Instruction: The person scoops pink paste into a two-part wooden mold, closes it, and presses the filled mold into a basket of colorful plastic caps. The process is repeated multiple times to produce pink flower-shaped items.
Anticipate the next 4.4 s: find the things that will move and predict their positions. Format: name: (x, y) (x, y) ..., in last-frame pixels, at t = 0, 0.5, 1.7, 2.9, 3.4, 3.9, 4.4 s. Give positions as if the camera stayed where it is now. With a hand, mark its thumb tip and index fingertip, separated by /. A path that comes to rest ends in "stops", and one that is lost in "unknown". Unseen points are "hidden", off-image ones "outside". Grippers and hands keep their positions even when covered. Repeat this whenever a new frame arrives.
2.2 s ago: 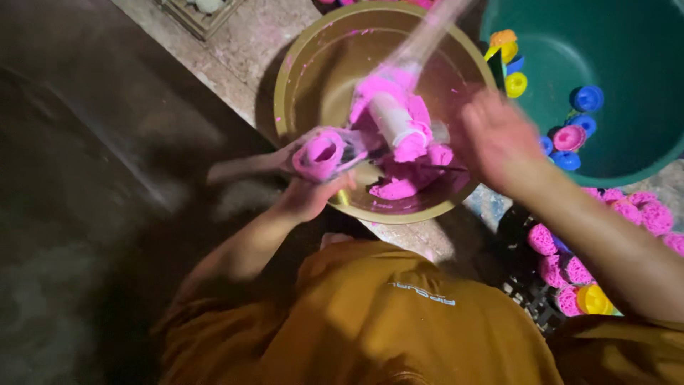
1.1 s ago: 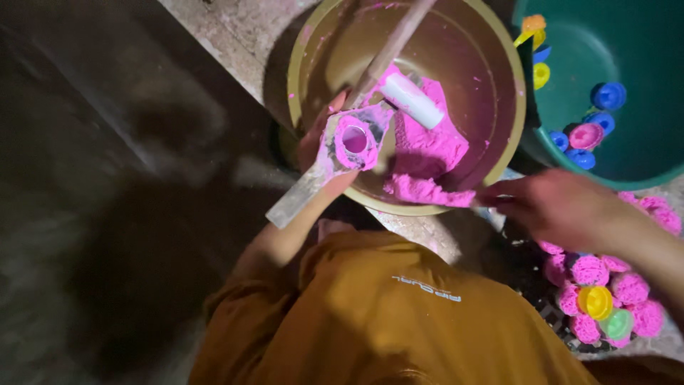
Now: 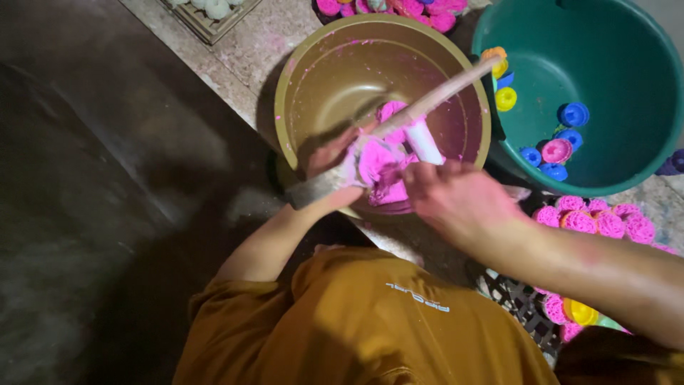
two-part wooden press with brass nozzle: (379, 150) (342, 88) (374, 141) (554, 284) (660, 357) outside outside
flat narrow spatula: (406, 174) (389, 167) (421, 161) (397, 167) stops
left hand: (366, 149)/(375, 117) (350, 103)/(320, 54) (366, 152)/(367, 105) (499, 286)/(528, 266) (634, 383)/(657, 373) outside (667, 187)/outside
right hand: (437, 199)/(425, 174) (415, 195)/(409, 173) (471, 191)/(449, 157) (651, 338)/(672, 282) outside outside/(683, 359) outside/(662, 343)

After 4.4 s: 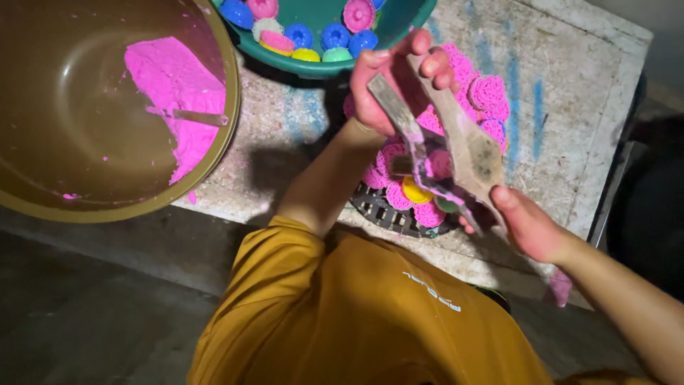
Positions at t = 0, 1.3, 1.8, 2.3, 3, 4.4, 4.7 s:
two-part wooden press with brass nozzle: (460, 163) (545, 229) (583, 193) (587, 189) (544, 176) (546, 185) (546, 185)
black basket of pink-filled caps: (422, 144) (423, 141) (427, 142) (431, 147) (435, 156) (451, 150) (432, 150)
left hand: (382, 50)/(417, 48) (336, 134)/(344, 122) (357, 183)/(351, 166) (367, 193)/(365, 155) (369, 198)/(366, 146) (362, 180)/(367, 117) (351, 174)/(345, 123)
right hand: (503, 187)/(465, 208) (540, 278)/(515, 222) (571, 234)/(542, 189) (574, 226)/(545, 192) (527, 198)/(559, 193) (508, 210)/(514, 191) (498, 198)/(498, 181)

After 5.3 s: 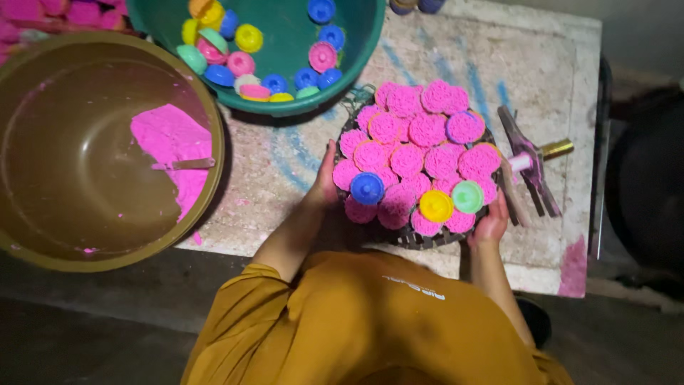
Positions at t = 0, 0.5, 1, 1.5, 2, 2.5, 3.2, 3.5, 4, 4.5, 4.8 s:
two-part wooden press with brass nozzle: (523, 164) (522, 144) (486, 175) (400, 162) (384, 158) (388, 156) (398, 150) (412, 144) (465, 138) (482, 169) (478, 167)
black basket of pink-filled caps: (419, 164) (408, 150) stops
left hand: (330, 138)/(368, 141) (317, 131)/(335, 124) (357, 121)/(384, 77) (299, 95)/(320, 82) (292, 89)/(307, 92) (300, 85)/(317, 88) (308, 70)/(327, 77) (339, 79)/(371, 91) (360, 185)/(361, 142) (399, 82)/(429, 100) (397, 91)/(418, 107)
right hand: (491, 191)/(488, 176) (509, 198)/(556, 157) (525, 238)/(471, 213) (460, 169)/(440, 205) (426, 175)/(443, 207) (428, 173)/(442, 206) (439, 165)/(450, 204) (449, 168)/(431, 183) (506, 163)/(470, 187) (528, 178)/(521, 230) (511, 180)/(517, 223)

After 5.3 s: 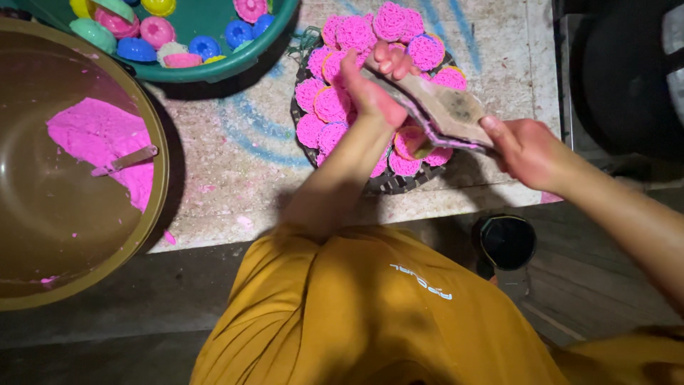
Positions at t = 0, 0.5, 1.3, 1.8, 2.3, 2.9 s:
two-part wooden press with brass nozzle: (451, 113) (450, 108) (470, 118) (518, 96) (428, 156) (177, 325)
left hand: (354, 47)/(378, 64) (353, 32)/(378, 51) (383, 78)/(406, 106) (404, 145)/(406, 93) (425, 238)/(448, 207) (167, 316)/(167, 285)
right hand: (486, 119)/(502, 164) (485, 114)/(496, 150) (512, 129)/(511, 164) (556, 128)/(515, 154) (432, 177)/(428, 236) (225, 370)/(217, 306)

